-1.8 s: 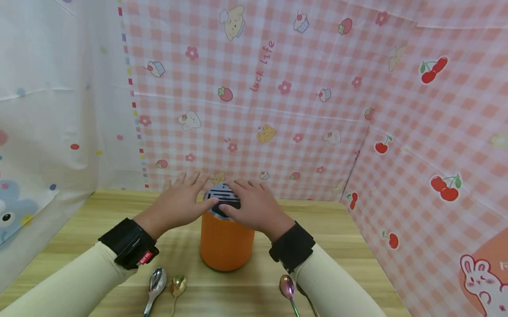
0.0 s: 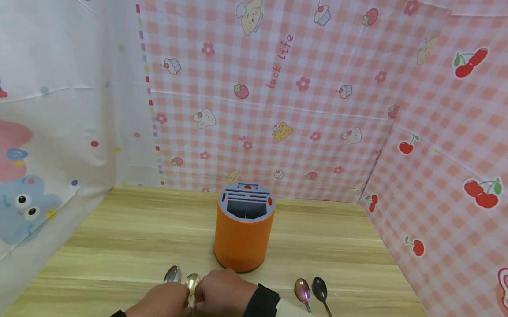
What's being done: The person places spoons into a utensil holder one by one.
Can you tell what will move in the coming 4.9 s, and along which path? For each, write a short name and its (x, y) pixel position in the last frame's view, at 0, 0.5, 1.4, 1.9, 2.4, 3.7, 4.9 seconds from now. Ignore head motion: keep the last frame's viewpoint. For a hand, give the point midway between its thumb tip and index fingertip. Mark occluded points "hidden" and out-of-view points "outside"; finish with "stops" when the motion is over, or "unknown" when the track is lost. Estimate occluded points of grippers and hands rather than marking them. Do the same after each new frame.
gold spoon with dark handle: (192, 286) (192, 286) (197, 268) (209, 243) (233, 217) (268, 169) (259, 192)
left hand: (194, 305) (195, 304) (197, 281) (213, 251) (232, 226) (265, 185) (256, 204)
right hand: (198, 302) (198, 301) (198, 279) (205, 264) (226, 237) (255, 194) (257, 207)

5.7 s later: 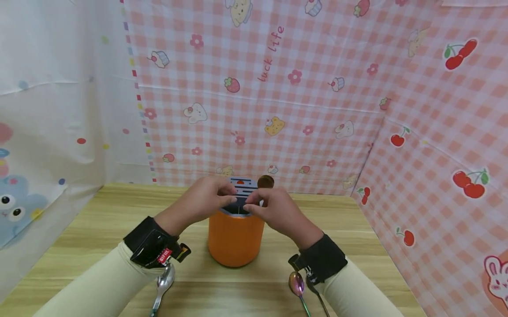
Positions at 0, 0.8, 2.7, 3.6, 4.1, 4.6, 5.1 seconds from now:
silver spoon with teal handle: (162, 289) (162, 289) (161, 288) (167, 273) (175, 260) (189, 240) (204, 221)
left hand: (235, 196) (195, 256) (162, 291) (166, 270) (180, 252) (194, 233) (208, 218)
right hand: (244, 206) (200, 255) (167, 304) (167, 287) (177, 264) (191, 242) (205, 224)

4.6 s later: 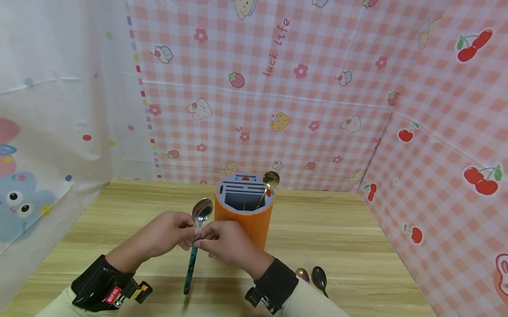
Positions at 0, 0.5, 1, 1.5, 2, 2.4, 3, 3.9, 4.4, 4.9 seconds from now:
silver spoon with teal handle: (196, 238) (211, 219) (229, 202) (244, 183) (251, 176) (255, 174) (260, 182) (262, 187) (264, 180) (264, 180)
left hand: (200, 231) (215, 215) (230, 199) (243, 184) (250, 177) (254, 176) (259, 190) (258, 194) (261, 196) (279, 230)
right hand: (197, 239) (212, 222) (229, 207) (245, 188) (251, 181) (256, 180) (259, 193) (265, 195) (269, 200) (278, 229)

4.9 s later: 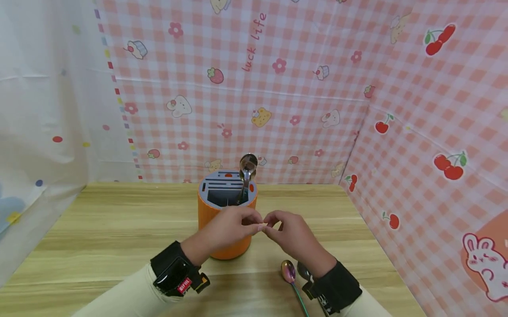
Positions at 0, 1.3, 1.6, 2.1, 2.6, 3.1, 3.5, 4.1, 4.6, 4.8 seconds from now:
iridescent purple spoon: (294, 284) (294, 284) (294, 284) (294, 284) (293, 283) (291, 273) (286, 259) (272, 238) (246, 206) (239, 192)
left hand: (261, 224) (280, 283) (284, 293) (289, 295) (290, 298) (291, 280) (284, 259) (271, 230) (249, 199) (242, 186)
right hand: (261, 224) (292, 284) (294, 289) (294, 290) (295, 290) (293, 279) (284, 263) (269, 237) (249, 217) (240, 213)

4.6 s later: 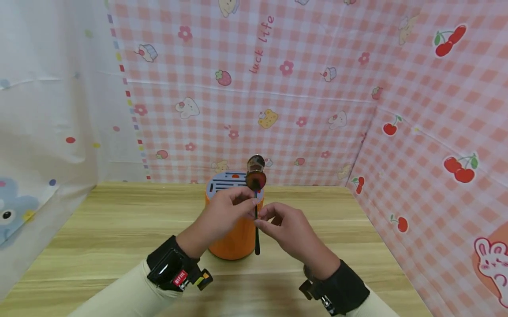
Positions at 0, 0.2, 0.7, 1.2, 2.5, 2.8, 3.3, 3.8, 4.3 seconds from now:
iridescent purple spoon: (256, 206) (250, 193) (229, 166) (222, 163) (207, 181) (238, 183) stops
left hand: (257, 200) (250, 187) (233, 164) (227, 168) (210, 194) (228, 219) (268, 260) (288, 279) (300, 285)
right hand: (256, 218) (248, 213) (230, 190) (222, 189) (223, 199) (234, 211) (266, 253) (302, 277) (320, 289)

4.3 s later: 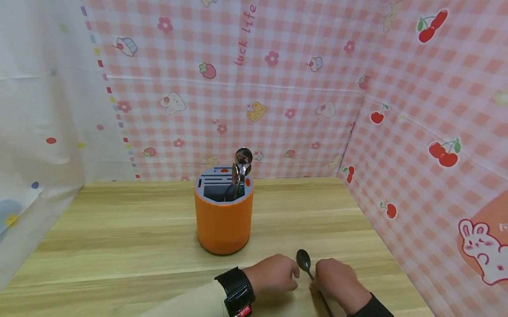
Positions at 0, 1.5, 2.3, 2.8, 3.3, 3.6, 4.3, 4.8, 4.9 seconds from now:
black spoon: (311, 276) (294, 262) (259, 202) (226, 157) (209, 161) (209, 168) (209, 182) (199, 177) (200, 176)
left hand: (293, 277) (292, 256) (264, 198) (233, 159) (215, 164) (214, 176) (213, 184) (206, 175) (204, 173)
right hand: (312, 279) (290, 261) (258, 205) (229, 167) (210, 172) (209, 183) (213, 193) (220, 180) (221, 182)

